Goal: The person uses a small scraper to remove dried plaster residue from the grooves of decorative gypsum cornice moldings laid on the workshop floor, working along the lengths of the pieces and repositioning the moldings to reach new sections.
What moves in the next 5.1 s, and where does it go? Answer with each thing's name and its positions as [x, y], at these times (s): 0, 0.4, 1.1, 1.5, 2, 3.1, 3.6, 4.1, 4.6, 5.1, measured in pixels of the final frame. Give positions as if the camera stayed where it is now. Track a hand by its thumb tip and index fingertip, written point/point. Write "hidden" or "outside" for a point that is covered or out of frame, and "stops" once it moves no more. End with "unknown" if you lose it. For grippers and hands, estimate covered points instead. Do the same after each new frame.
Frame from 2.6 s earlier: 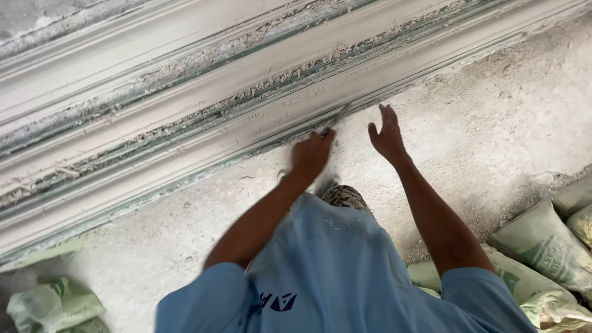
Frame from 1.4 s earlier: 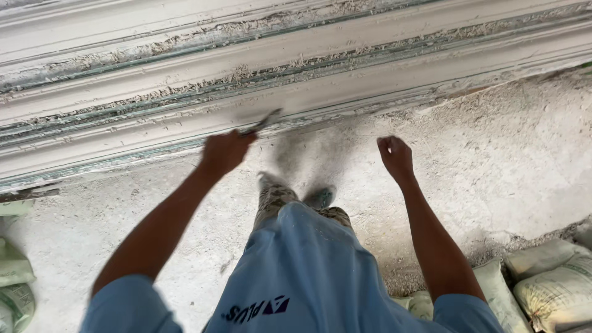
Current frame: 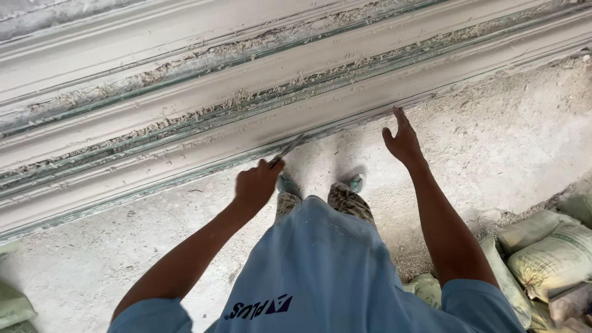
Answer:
small metal scraper: [285, 151] [322, 135] [288, 145] [326, 132] [359, 121] [420, 101] [396, 111] [386, 111] [399, 110] [411, 106]
left hand: [275, 173]/[283, 160] [313, 152]/[318, 144] [285, 159]/[292, 150] [317, 149]/[325, 139] [358, 132]/[364, 124] [399, 122]/[402, 114] [387, 129]/[393, 121] [391, 125]/[390, 120] [404, 122]/[405, 117] [400, 123]/[406, 113]
right hand: [382, 126]/[394, 101] [392, 119]/[394, 102] [409, 125]/[419, 107] [401, 125]/[408, 108] [420, 131]/[420, 121] [493, 94]/[489, 90] [530, 75]/[528, 72] [570, 35]/[557, 40] [566, 41]/[555, 44] [570, 39]/[559, 38]

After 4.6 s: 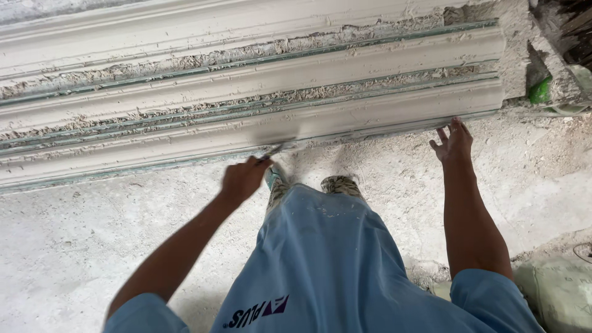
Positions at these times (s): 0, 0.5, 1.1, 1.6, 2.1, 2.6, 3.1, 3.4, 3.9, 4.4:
small metal scraper: [271, 154] [283, 151] [277, 153] [272, 152] [295, 150] [320, 145] [327, 141] [336, 135] [327, 140] [348, 133]
left hand: [273, 166]/[279, 161] [268, 166]/[278, 158] [262, 171]/[270, 163] [273, 166]/[280, 159] [282, 164]/[290, 157] [299, 160]/[308, 153] [315, 157]/[324, 150] [327, 142]/[333, 143] [310, 153]/[320, 147] [327, 143]/[332, 145]
right hand: [456, 112]/[456, 110] [457, 111]/[457, 106] [419, 140]/[427, 138] [414, 141]/[422, 134] [409, 150]/[413, 143] [411, 152]/[417, 144] [424, 160]/[428, 152] [413, 149]/[415, 142] [403, 159]/[405, 150] [375, 150]/[375, 142]

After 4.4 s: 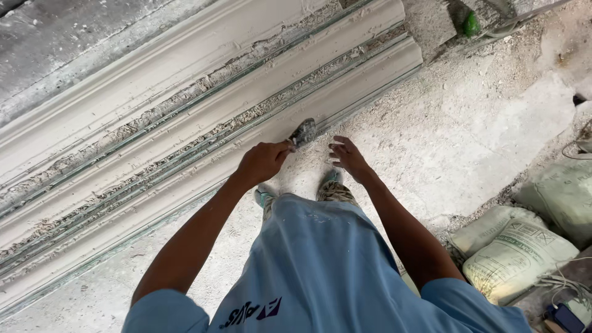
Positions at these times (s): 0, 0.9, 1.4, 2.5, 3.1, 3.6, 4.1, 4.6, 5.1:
small metal scraper: [298, 137] [308, 144] [359, 119] [387, 109] [328, 150] [330, 127] [293, 163] [350, 127] [377, 102]
left hand: [282, 154]/[289, 154] [316, 161]/[319, 152] [362, 131]/[364, 123] [385, 128]/[391, 108] [343, 145]/[321, 155] [330, 127]/[312, 142] [303, 155]/[290, 162] [357, 134]/[346, 138] [365, 118]/[355, 111]
right hand: [331, 142]/[330, 134] [381, 128]/[375, 124] [392, 115]/[381, 112] [424, 50]/[401, 53] [382, 40]/[367, 54] [378, 50]/[366, 64] [379, 53]/[371, 54] [378, 129]/[353, 119] [389, 105]/[370, 98]

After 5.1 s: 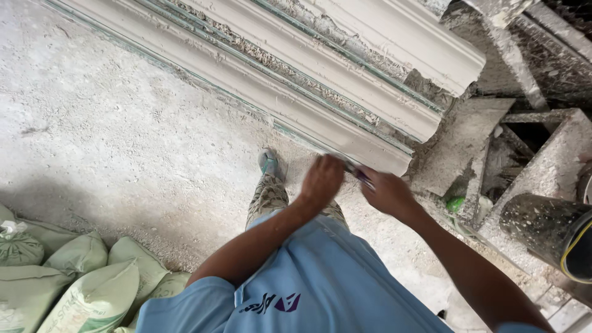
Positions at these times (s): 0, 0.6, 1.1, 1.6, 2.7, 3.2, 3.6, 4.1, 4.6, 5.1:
small metal scraper: [351, 169] [334, 163] [303, 142] [303, 140] [316, 136] [349, 161] [350, 160] [376, 173] [377, 180] [385, 182]
left hand: [332, 168]/[333, 156] [307, 157]/[307, 149] [296, 145]/[293, 134] [283, 143]/[284, 129] [293, 129]/[309, 130] [322, 149]/[340, 152] [328, 152]/[349, 151] [368, 169]/[374, 166] [359, 176]/[365, 173] [362, 175]/[372, 170]
right hand: [354, 181]/[351, 161] [328, 170]/[326, 153] [319, 158]/[317, 142] [310, 156]/[308, 135] [366, 178]/[367, 169] [364, 194]/[368, 170] [367, 194]/[370, 173] [362, 190]/[365, 178] [344, 190]/[340, 185] [326, 181]/[321, 179]

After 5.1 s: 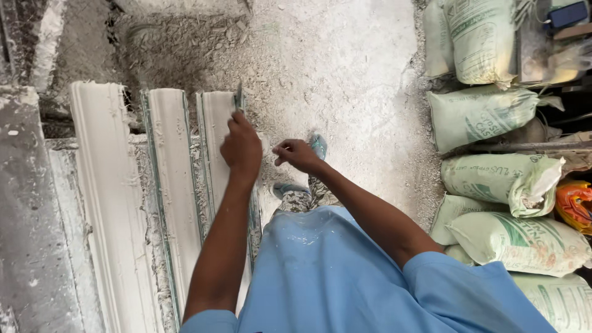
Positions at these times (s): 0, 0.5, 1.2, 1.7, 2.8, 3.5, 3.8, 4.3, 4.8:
small metal scraper: [240, 103] [240, 181] [221, 204] [226, 194] [223, 186] [222, 151] [216, 159] [207, 105] [205, 89]
left hand: [247, 128]/[237, 121] [246, 197]/[230, 182] [228, 218]/[214, 209] [229, 214]/[222, 207] [228, 209]/[220, 199] [228, 182]/[221, 175] [225, 175]/[223, 169] [220, 136]/[217, 134] [211, 103]/[213, 109]
right hand: [274, 151]/[276, 153] [288, 155]/[284, 151] [249, 143]/[249, 103] [240, 143]/[234, 80] [246, 142]/[230, 80] [244, 147]/[230, 81] stops

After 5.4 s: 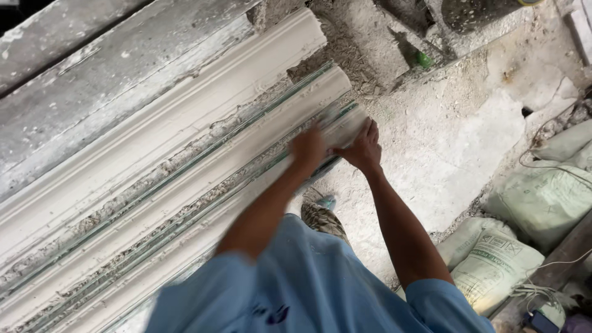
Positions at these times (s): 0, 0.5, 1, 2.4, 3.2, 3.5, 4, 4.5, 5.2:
small metal scraper: [324, 121] [264, 190] [213, 311] outside outside outside outside outside outside
left hand: [323, 133]/[318, 121] [269, 207]/[259, 193] [207, 314]/[225, 301] outside outside outside outside outside outside
right hand: [330, 154]/[371, 118] [310, 169]/[307, 168] [221, 282]/[207, 274] outside outside outside outside outside outside

